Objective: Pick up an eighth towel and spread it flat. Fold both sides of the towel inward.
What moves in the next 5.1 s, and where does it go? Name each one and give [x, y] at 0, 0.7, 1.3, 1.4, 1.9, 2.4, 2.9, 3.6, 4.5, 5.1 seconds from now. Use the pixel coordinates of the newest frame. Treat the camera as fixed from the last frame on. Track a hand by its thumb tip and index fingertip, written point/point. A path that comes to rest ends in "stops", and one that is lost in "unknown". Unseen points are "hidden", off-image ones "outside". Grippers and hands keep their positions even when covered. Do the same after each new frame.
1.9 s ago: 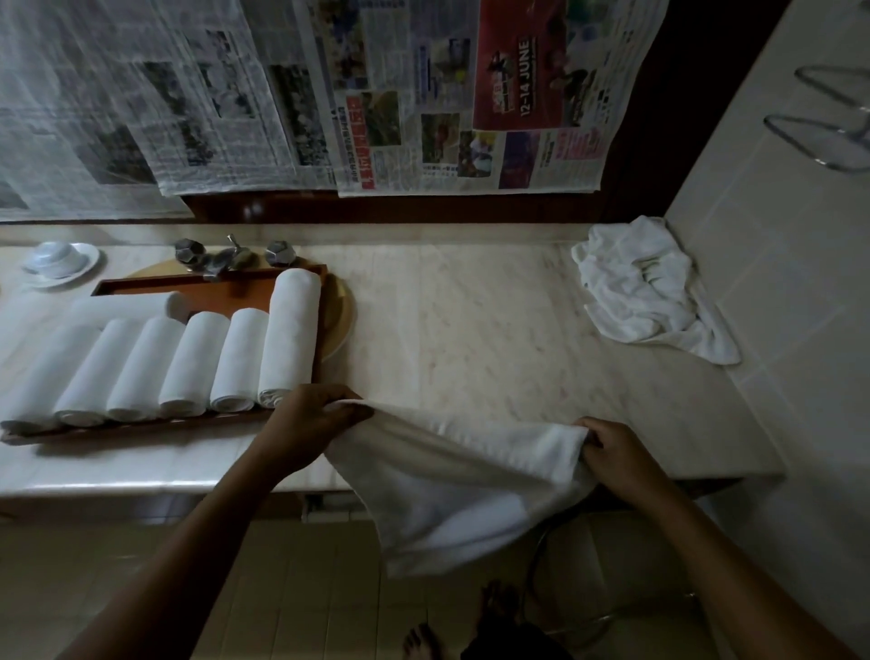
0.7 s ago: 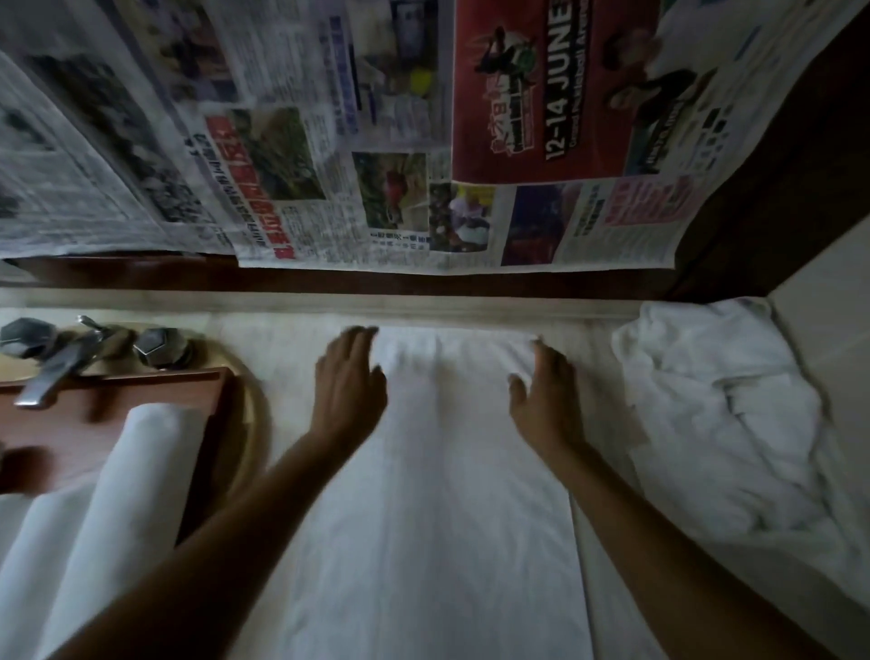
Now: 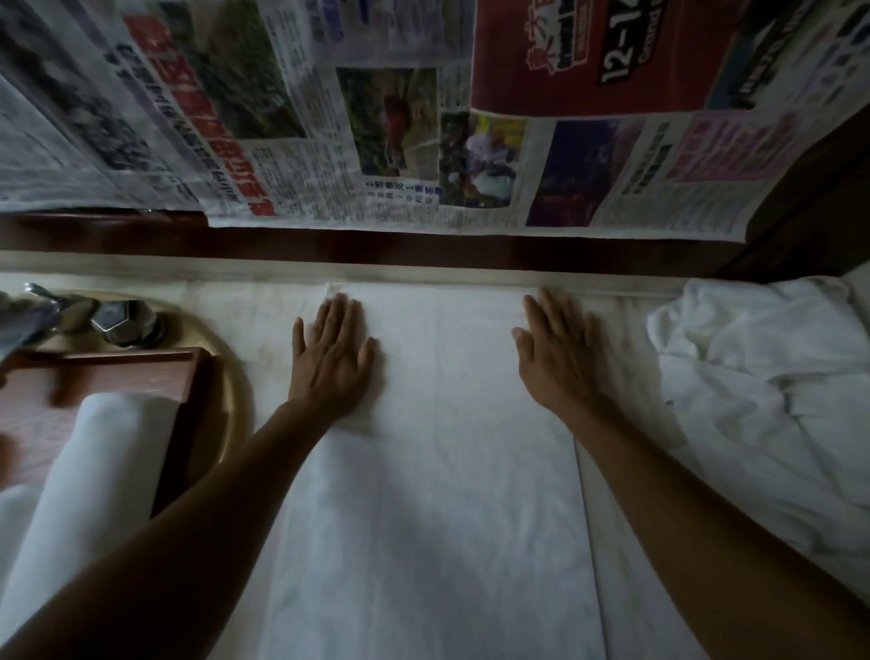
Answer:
white hand towel: [438, 476] [438, 476] [438, 476] [438, 476] [438, 476] [438, 476] [438, 476] [420, 529] [418, 504] [414, 500]
left hand: [369, 337]/[348, 300] [335, 506]/[315, 452] outside/[287, 612] outside/[338, 656] outside outside [568, 582]/[546, 528] [613, 535]/[570, 514] [327, 508]/[335, 523] [299, 512]/[293, 529]
right hand: [520, 329]/[533, 299] [562, 465]/[587, 423] [549, 654]/[574, 582] outside/[493, 628] outside outside/[500, 634] [553, 382]/[560, 357] [570, 308]/[561, 300] [349, 306]/[361, 306] [341, 314]/[363, 318]

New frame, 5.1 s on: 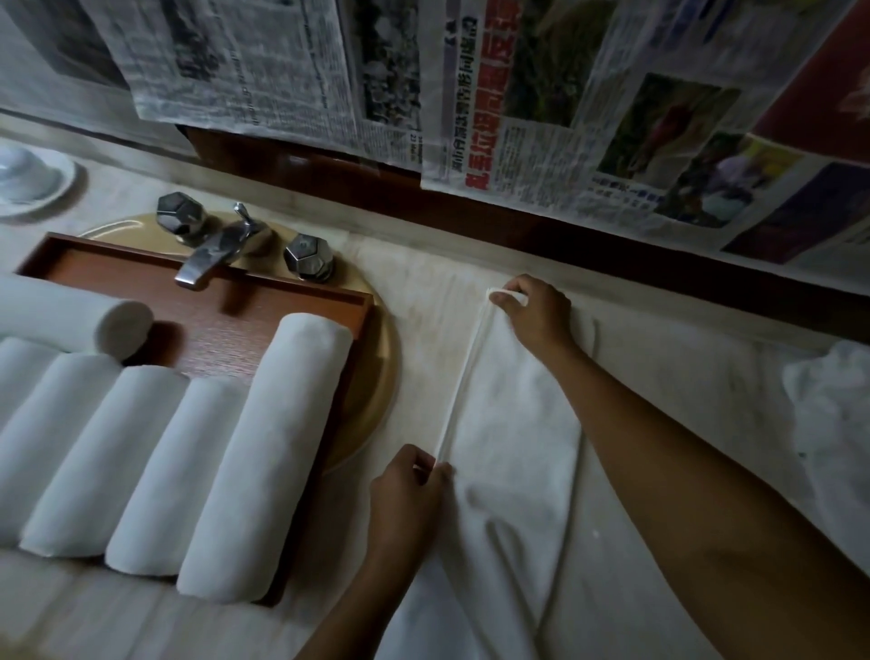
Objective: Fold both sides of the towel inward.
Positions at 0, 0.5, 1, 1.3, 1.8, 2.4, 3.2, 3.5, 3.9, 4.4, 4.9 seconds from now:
white hand towel: [500, 483] [504, 486] [498, 486] [497, 492] [498, 507] [496, 526] [485, 530] [480, 549] [478, 555] [479, 567] [476, 580]
left hand: [444, 461]/[439, 475] [444, 456]/[438, 467] [430, 511]/[420, 536] [421, 507]/[412, 526] [468, 546]/[462, 541] [416, 588]/[399, 589] [384, 590]/[377, 605] outside outside outside outside
right hand: [492, 293]/[508, 301] [486, 356]/[482, 339] [487, 369]/[481, 335] [488, 367]/[480, 335] [479, 435]/[464, 403] [481, 432]/[468, 399] [440, 559]/[427, 522] [444, 562]/[425, 528] [443, 570]/[423, 531] [423, 639]/[409, 574] outside

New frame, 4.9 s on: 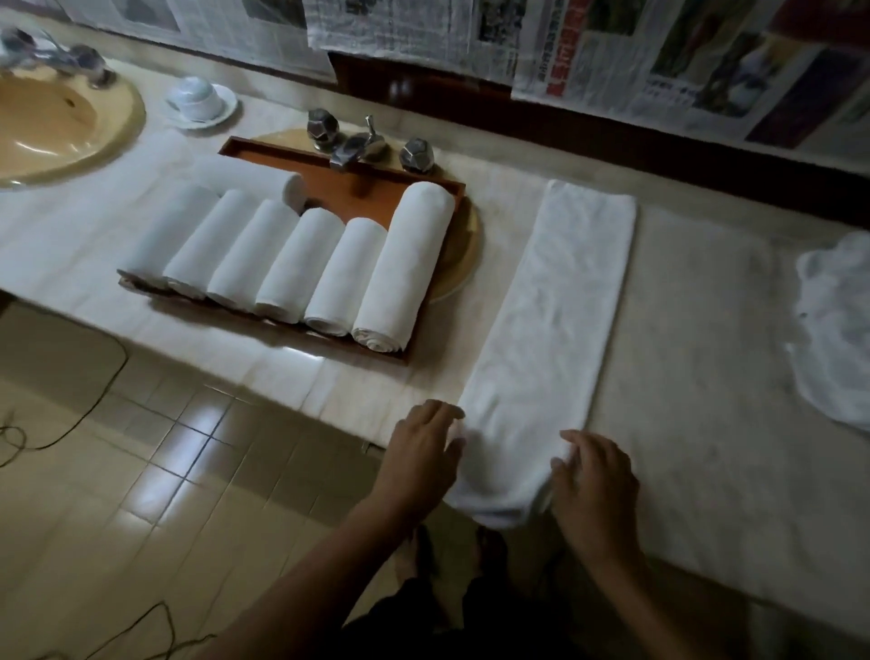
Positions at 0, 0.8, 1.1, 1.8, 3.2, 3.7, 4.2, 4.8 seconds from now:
white hand towel: [549, 347] [539, 380] [544, 376] [550, 360] [549, 339] [550, 333] [556, 329] [564, 295]
left hand: [464, 436]/[465, 411] [485, 476]/[488, 419] [486, 476]/[490, 420] [495, 463]/[496, 410] [543, 290]/[546, 263] [547, 246]/[554, 214] [505, 339]/[500, 307] [527, 347]/[532, 316]
right hand: [562, 462]/[567, 439] [506, 533]/[513, 514] [507, 564]/[510, 559] [569, 523]/[566, 517] [572, 308]/[586, 283] [587, 263]/[599, 247] [575, 372]/[586, 345] [554, 352]/[565, 323]

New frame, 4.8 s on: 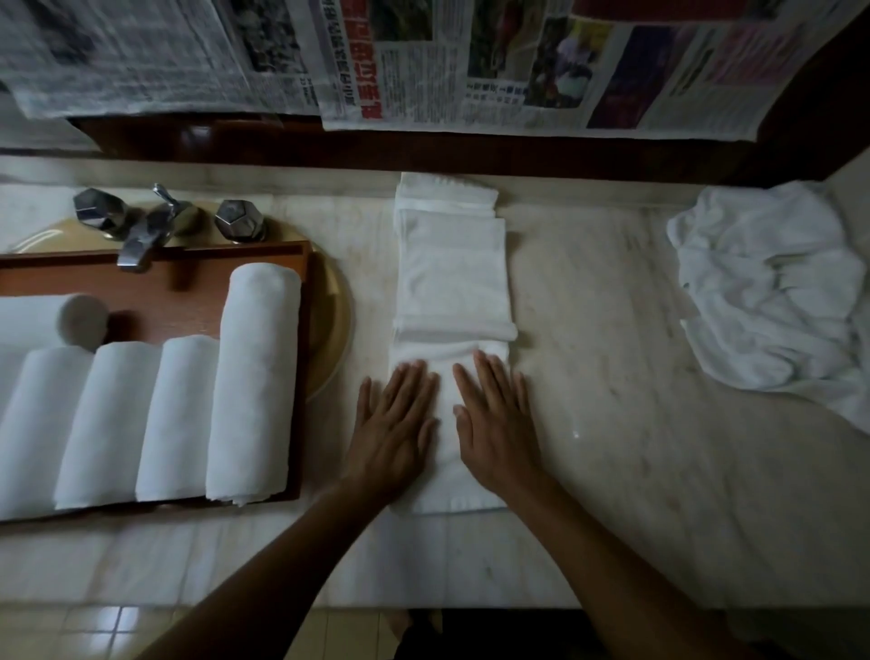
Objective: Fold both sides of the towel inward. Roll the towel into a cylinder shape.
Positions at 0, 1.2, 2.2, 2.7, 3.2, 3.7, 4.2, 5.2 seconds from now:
white hand towel: [453, 340] [456, 400] [454, 411] stops
left hand: [429, 418]/[427, 376] [403, 611]/[420, 569] [396, 563]/[401, 556] [388, 607]/[412, 592] [389, 605]/[417, 583] [377, 597]/[408, 581] [391, 577]/[401, 570] [390, 592]/[407, 570]
right hand: [461, 409]/[464, 370] [497, 608]/[485, 570] [495, 571]/[500, 560] [504, 602]/[479, 570] [503, 596]/[482, 570] [515, 595]/[488, 577] [524, 572]/[502, 564] [509, 600]/[485, 576]

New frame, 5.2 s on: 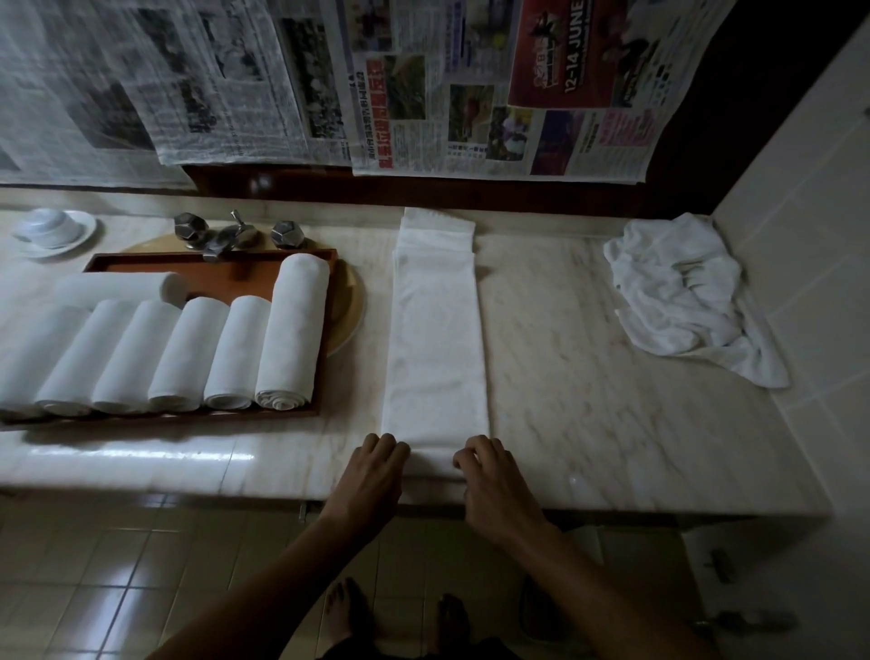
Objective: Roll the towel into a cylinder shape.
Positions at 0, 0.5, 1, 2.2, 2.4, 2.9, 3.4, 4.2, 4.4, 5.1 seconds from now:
left hand: [385, 490]/[399, 472] [388, 475]/[401, 465] [389, 447]/[386, 446] [388, 467]/[398, 457] [388, 457]/[397, 449] [419, 489]/[425, 456] [404, 465]/[408, 464] [385, 500]/[398, 454] [389, 502]/[403, 475] [406, 465]/[409, 441]
right hand: [478, 491]/[459, 472] [480, 473]/[468, 463] [485, 463]/[461, 457] [479, 463]/[471, 459] [454, 484]/[450, 451] [456, 477]/[440, 459] [468, 482]/[446, 458] [476, 487]/[454, 459] [490, 498]/[454, 462] [468, 487]/[444, 460]

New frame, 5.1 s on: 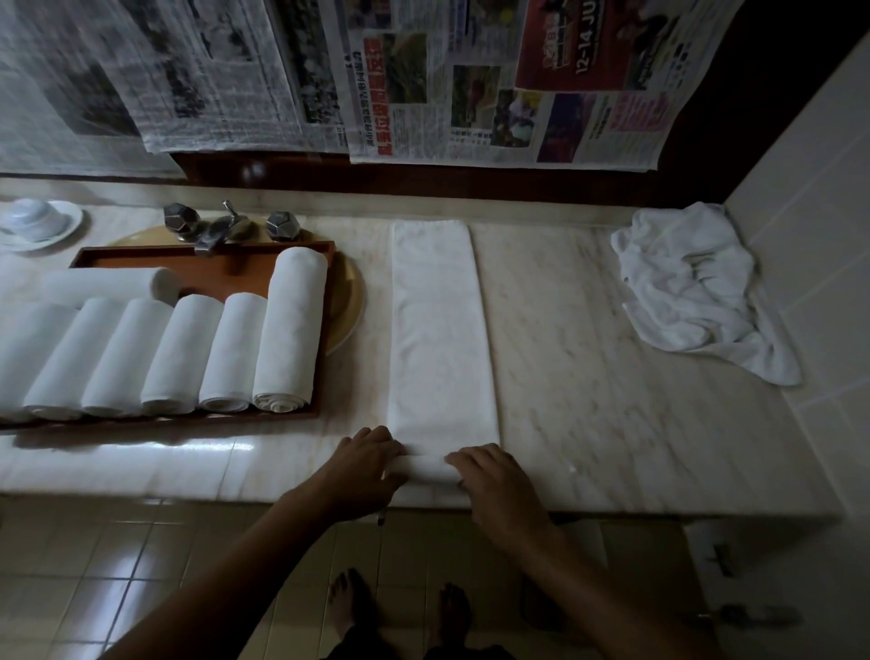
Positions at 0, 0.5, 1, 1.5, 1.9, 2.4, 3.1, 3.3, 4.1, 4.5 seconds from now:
white hand towel: [440, 362] [440, 358] [441, 353] [443, 385] [443, 379] [445, 374] [444, 377] [441, 392] stops
left hand: [411, 469]/[412, 443] [412, 514]/[432, 447] [408, 469]/[423, 418] [403, 498]/[416, 470] [402, 466]/[406, 451] [417, 474]/[409, 429] [407, 464]/[418, 415] [400, 487]/[407, 453] [400, 465]/[408, 447] [423, 502]/[430, 449]
right hand: [474, 491]/[449, 463] [467, 457]/[456, 434] [484, 477]/[465, 427] [475, 495]/[466, 466] [482, 467]/[478, 461] [476, 499]/[452, 449] [475, 467]/[455, 423] [477, 488]/[462, 449] [480, 487]/[454, 455] [464, 493]/[452, 450]

